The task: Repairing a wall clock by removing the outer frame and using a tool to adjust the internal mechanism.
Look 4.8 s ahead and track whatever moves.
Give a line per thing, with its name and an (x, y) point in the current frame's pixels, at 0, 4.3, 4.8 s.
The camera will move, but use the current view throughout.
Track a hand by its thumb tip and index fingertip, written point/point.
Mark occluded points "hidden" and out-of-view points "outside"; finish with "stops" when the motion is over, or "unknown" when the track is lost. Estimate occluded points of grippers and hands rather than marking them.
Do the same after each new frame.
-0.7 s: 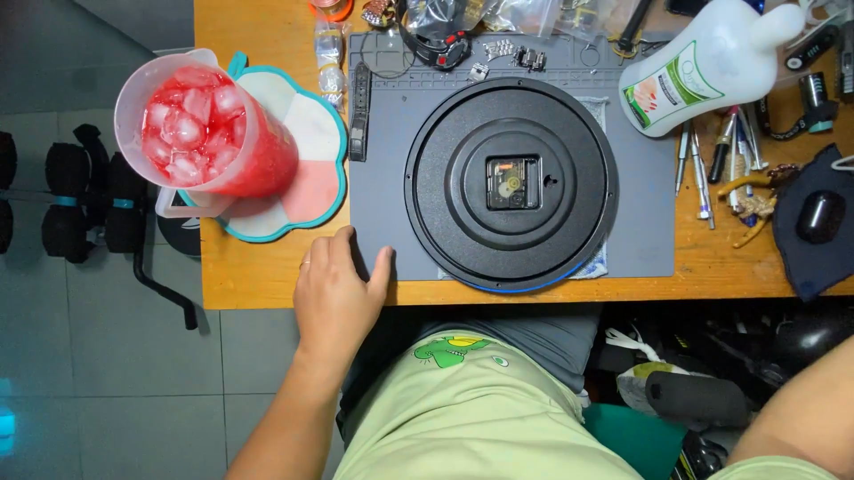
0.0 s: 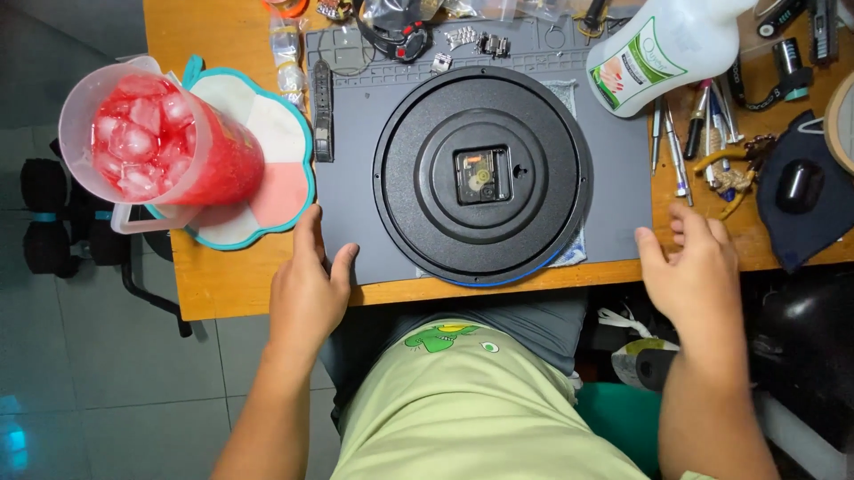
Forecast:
left hand: (350, 251)/(318, 217) (441, 304)/(408, 218) (380, 212)/(363, 179)

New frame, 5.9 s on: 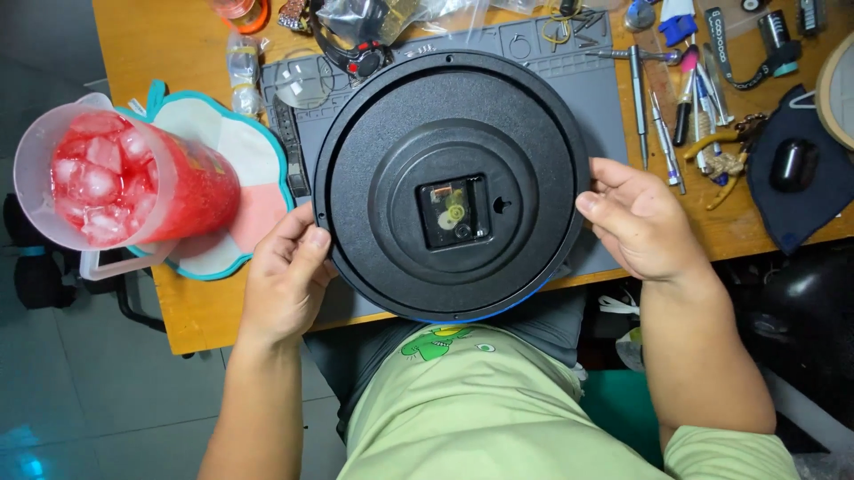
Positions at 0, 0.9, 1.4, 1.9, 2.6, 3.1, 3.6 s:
blue clock frame ring: (452, 193) (463, 205) (461, 193) (699, 105) (659, 97) stops
left hand: (325, 230)/(336, 202) (356, 237)/(358, 231) (329, 237)/(315, 199) (366, 240)/(346, 200) (359, 243)/(336, 191) (357, 248)/(335, 193) (352, 247)/(335, 196)
right hand: (576, 199)/(559, 159) (565, 206)/(564, 201) (563, 207)/(555, 204) (622, 210)/(634, 199) (554, 224)/(565, 191) (555, 222)/(560, 194) (568, 224)/(567, 189)

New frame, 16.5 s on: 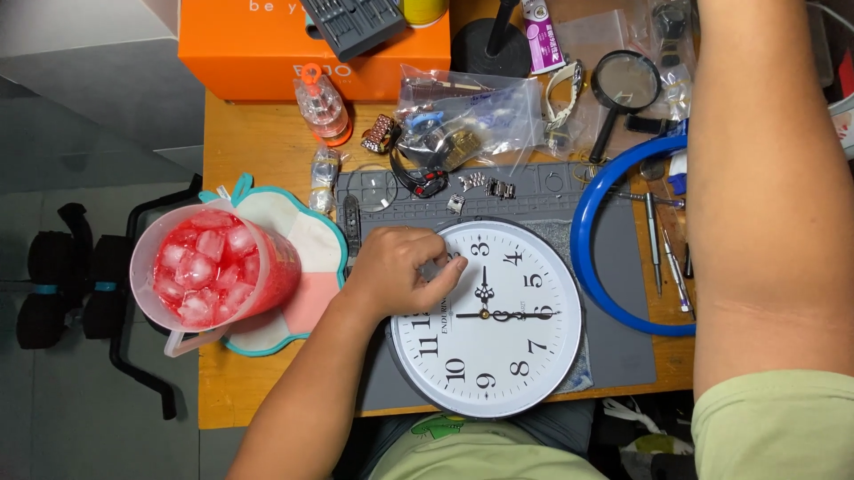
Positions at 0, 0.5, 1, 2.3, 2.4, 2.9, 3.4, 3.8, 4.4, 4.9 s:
blue clock frame ring: (667, 235) (667, 235) (667, 235) (703, 235) (757, 229) (568, 394) (492, 353) (508, 339) (497, 307) (506, 328)
left hand: (460, 260)/(440, 271) (455, 262)/(433, 276) (453, 255)/(426, 270) (392, 348)/(365, 304) (390, 360)/(374, 321) (432, 453)/(454, 444) (354, 314)/(376, 317) (374, 319)/(389, 346) (387, 313)/(401, 326) (370, 309)/(382, 342)

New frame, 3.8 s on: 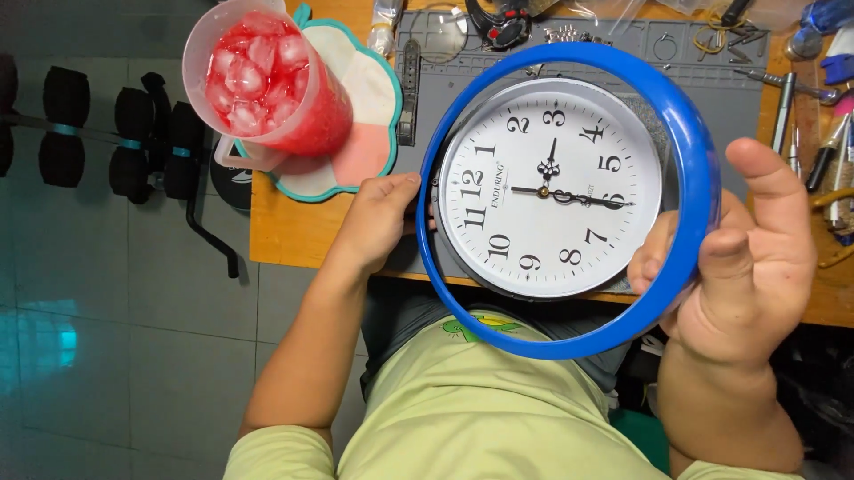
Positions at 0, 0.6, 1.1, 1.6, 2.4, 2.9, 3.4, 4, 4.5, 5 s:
blue clock frame ring: (567, 200) (557, 184) (565, 197) (571, 193) (561, 183) (579, 189) (584, 179) (563, 181) (549, 180) (545, 182)
left hand: (420, 174)/(432, 204) (434, 168)/(447, 189) (418, 163)/(426, 200) (424, 170)/(432, 194) (434, 170)/(447, 181) (426, 170)/(431, 202) (427, 173)/(412, 208) (435, 173)/(448, 181) (437, 171)/(444, 188) (435, 173)/(440, 189)
right hand: (726, 233)/(735, 151) (693, 184)/(688, 166) (699, 276)/(723, 197) (712, 262)/(743, 200) (668, 213)/(685, 177) (709, 269)/(741, 187) (712, 253)/(738, 166) (669, 207)/(686, 164) (655, 201)/(661, 185) (648, 204)/(639, 200)

